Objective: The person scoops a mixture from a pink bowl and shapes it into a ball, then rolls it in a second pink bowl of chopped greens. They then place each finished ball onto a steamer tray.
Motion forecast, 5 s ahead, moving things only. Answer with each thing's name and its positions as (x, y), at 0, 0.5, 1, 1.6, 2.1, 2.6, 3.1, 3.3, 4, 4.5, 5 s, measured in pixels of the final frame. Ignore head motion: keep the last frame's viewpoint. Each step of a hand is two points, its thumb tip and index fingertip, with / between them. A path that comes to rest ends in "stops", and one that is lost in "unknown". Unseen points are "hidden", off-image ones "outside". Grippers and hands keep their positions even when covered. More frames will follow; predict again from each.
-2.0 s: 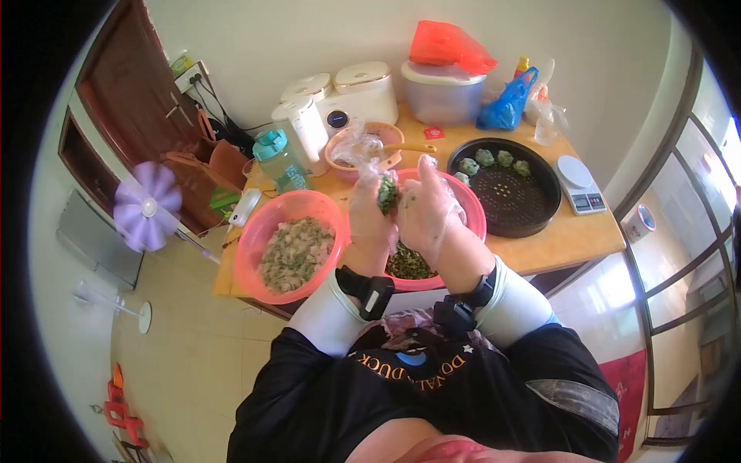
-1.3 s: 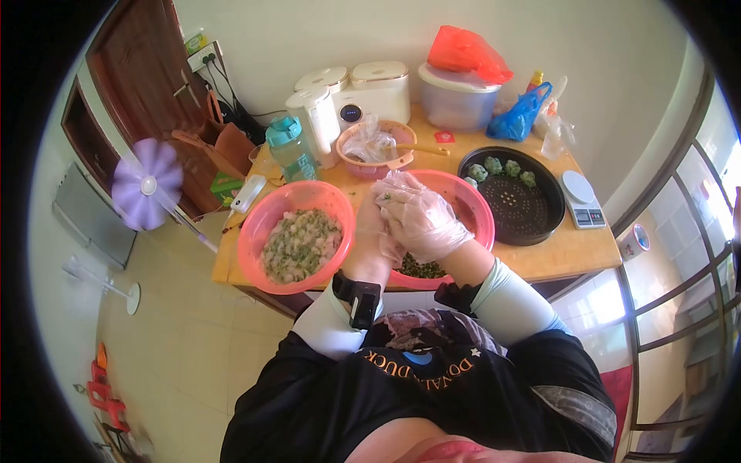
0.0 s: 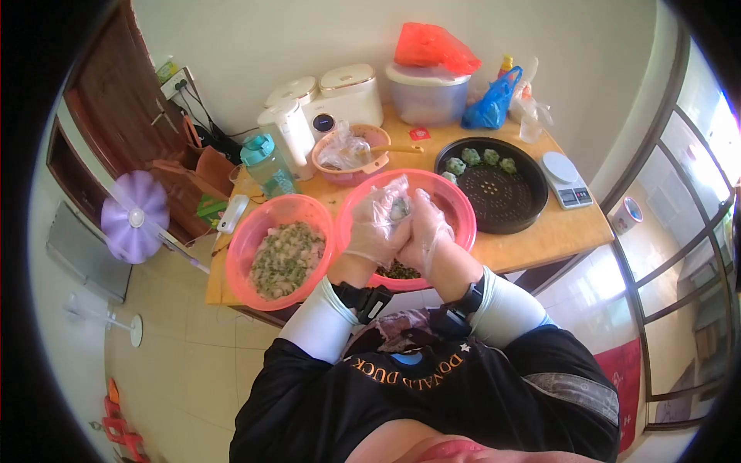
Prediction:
green vegetable dough ball: (399, 210) (398, 222) (369, 201) (357, 210) (353, 204) (354, 210) (357, 212) stops
left hand: (406, 208)/(405, 187) (411, 221)/(414, 212) (358, 179)/(374, 183) (349, 184)/(362, 179) (344, 185)/(352, 188) (340, 186)/(350, 185) (350, 190)/(361, 192) (351, 190)/(365, 182) (349, 193)/(363, 193) (340, 192)/(349, 189) (344, 191)/(355, 192)
right hand: (416, 193)/(389, 194) (411, 193)/(392, 195) (397, 169)/(372, 192) (359, 199)/(357, 197) (364, 223)/(365, 217) (369, 210)/(368, 211) (366, 224)/(367, 222) (368, 221)/(362, 199) (361, 219)/(357, 207) (367, 211)/(367, 218) (367, 236)/(364, 205)

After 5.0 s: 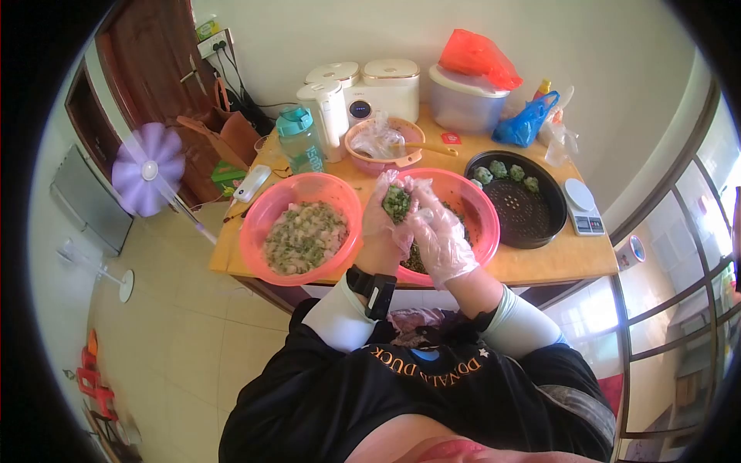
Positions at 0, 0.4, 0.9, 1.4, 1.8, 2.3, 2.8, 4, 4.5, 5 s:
green vegetable dough ball: (397, 204) (398, 202) (438, 208) (426, 206) (417, 205) (406, 204) hidden (441, 209) (414, 218) hidden
left hand: (385, 178)/(396, 181) (384, 176)/(408, 177) (409, 183)/(434, 168) (447, 207)/(460, 196) (450, 213)/(459, 206) (395, 178)/(407, 177) (426, 202)/(432, 193) (388, 185)/(432, 176) (385, 199)/(420, 187) (381, 201)/(424, 195)
right hand: (406, 225)/(405, 195) (401, 221)/(404, 190) (457, 190)/(433, 177) (451, 197)/(435, 188) (448, 192)/(436, 187) (416, 194)/(406, 196) (444, 178)/(416, 187) (451, 174)/(432, 164) (427, 193)/(423, 173) (409, 233)/(402, 223)

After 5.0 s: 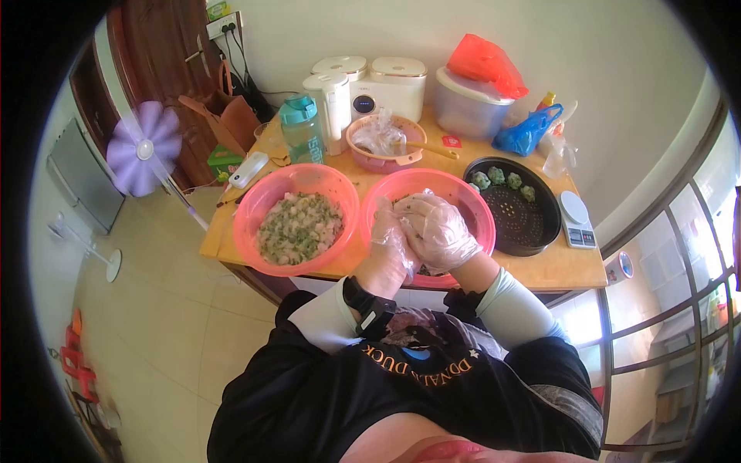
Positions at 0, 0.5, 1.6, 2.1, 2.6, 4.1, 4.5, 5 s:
green vegetable dough ball: hidden hidden hidden (479, 211) hidden (474, 213) (472, 214) (496, 202)
left hand: (381, 198)/(425, 195) (379, 192)/(428, 191) (471, 220)/(483, 201) (483, 204)/(498, 168) (400, 189)/(403, 174) (402, 202)/(400, 182) (400, 206)/(401, 186) (367, 205)/(371, 188)
right hand: (408, 232)/(402, 221) (411, 223)/(406, 207) (464, 191)/(454, 185) (507, 184)/(488, 186) (504, 210)/(499, 207) (487, 215)/(484, 208) (494, 225)/(494, 223) (530, 187)/(519, 185)

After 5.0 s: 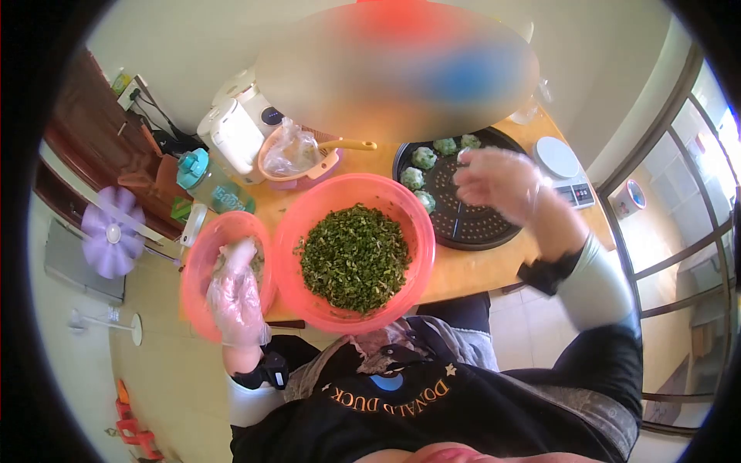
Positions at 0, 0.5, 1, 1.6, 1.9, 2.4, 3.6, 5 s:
pale green dough mixture portion: hidden hidden hidden hidden hidden hidden (195, 286) (297, 295)
left hand: (247, 277)/(249, 251) (212, 290)/(208, 272) (235, 324)/(233, 280) (231, 319)/(232, 295) (232, 313)/(239, 304) (229, 318)/(231, 307) (178, 276)/(186, 274) (288, 274)/(290, 271)
right hand: (467, 168)/(455, 166) (357, 297)/(364, 288) (352, 307)/(358, 290) (348, 301)/(361, 289) (348, 298)/(362, 286) (348, 298)/(359, 287) (350, 304)/(363, 290) (291, 306)/(279, 294)

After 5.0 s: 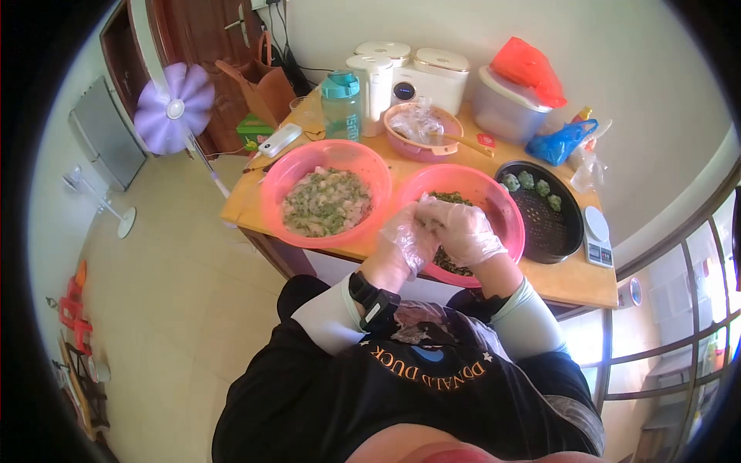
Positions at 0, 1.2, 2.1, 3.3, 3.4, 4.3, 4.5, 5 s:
pale green dough mixture portion: (430, 223) (442, 222) hidden (277, 190) (279, 189) (305, 201) (322, 208) (339, 211)
left hand: (420, 207)/(426, 204) (451, 215)/(462, 208) (404, 187)/(421, 183) (259, 175)/(270, 165) (264, 175)/(272, 161) (288, 181)/(314, 154) (296, 189)/(329, 164) (309, 191)/(340, 166)
right hand: (431, 227)/(421, 214) (443, 225)/(438, 220) (402, 270)/(415, 199) (339, 199)/(330, 192) (341, 195)/(336, 192) (309, 218)/(300, 190) (321, 235)/(317, 186) (333, 247)/(331, 173)

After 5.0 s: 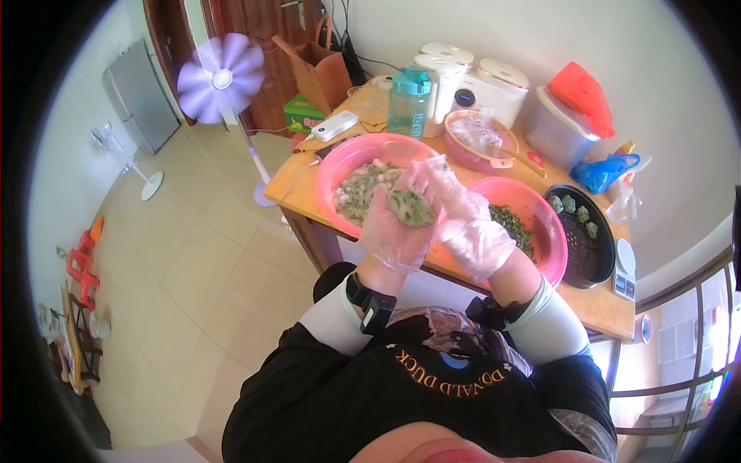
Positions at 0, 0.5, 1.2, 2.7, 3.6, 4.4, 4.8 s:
pale green dough mixture portion: (411, 208) (422, 210) (420, 215) (422, 213) hidden (477, 227) (476, 227)
left hand: (382, 183)/(419, 164) (404, 183)/(431, 165) (402, 187)/(434, 170) (385, 187)/(432, 170) (402, 192)/(442, 179) (454, 192)/(491, 185) (451, 194)/(488, 187)
right hand: (414, 245)/(418, 170) (433, 250)/(428, 164) (414, 273)/(424, 181) (435, 267)/(436, 189) (414, 271)/(423, 205) (514, 278)/(508, 266) (514, 269)/(510, 263)

